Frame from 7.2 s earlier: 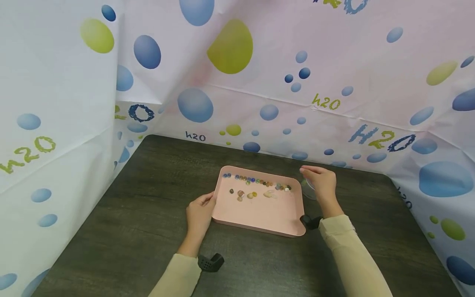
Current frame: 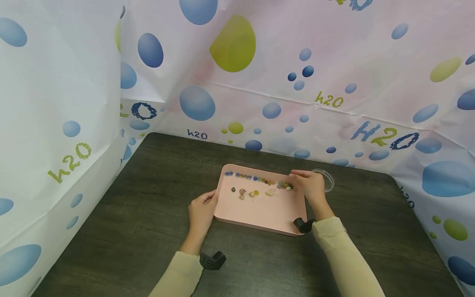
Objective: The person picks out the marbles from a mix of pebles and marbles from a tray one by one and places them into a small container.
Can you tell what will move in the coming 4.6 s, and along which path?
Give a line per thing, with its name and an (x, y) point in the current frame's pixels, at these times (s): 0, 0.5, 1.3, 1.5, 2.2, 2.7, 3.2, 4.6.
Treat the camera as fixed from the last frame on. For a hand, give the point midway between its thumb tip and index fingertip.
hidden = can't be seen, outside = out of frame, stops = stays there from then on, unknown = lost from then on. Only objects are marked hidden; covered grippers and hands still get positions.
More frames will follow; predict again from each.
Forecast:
dark green glass marble: (284, 186) (284, 186) (282, 187) (282, 187) (289, 180) (310, 174) (324, 178) hidden
right hand: (292, 173) (283, 177) (281, 188) (281, 188) (291, 176) (312, 170) (327, 175) (306, 163)

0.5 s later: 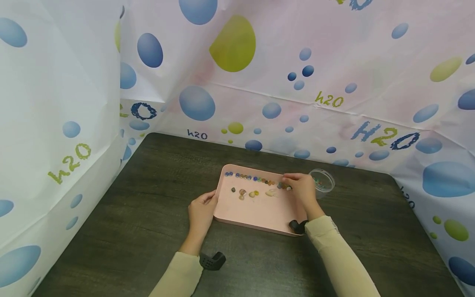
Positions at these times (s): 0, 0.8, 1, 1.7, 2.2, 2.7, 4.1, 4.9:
dark green glass marble: (284, 186) (282, 187) (282, 187) (289, 180) (310, 174) (324, 178) hidden hidden
right hand: (283, 177) (281, 188) (281, 188) (291, 176) (312, 170) (327, 175) (306, 163) (272, 170)

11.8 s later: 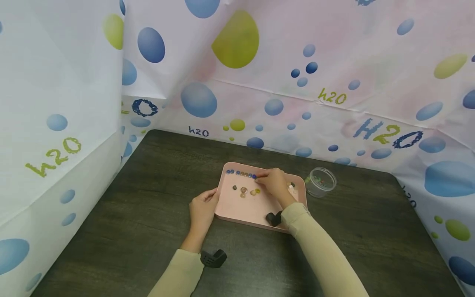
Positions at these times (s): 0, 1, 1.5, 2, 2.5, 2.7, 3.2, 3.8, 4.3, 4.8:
light green glass marble: (258, 178) (293, 170) (314, 170) (324, 173) (326, 174) (327, 173) hidden hidden hidden hidden
right hand: (255, 178) (294, 167) (316, 166) (326, 170) (329, 172) (328, 170) (318, 164) (287, 162) (266, 169) (259, 171)

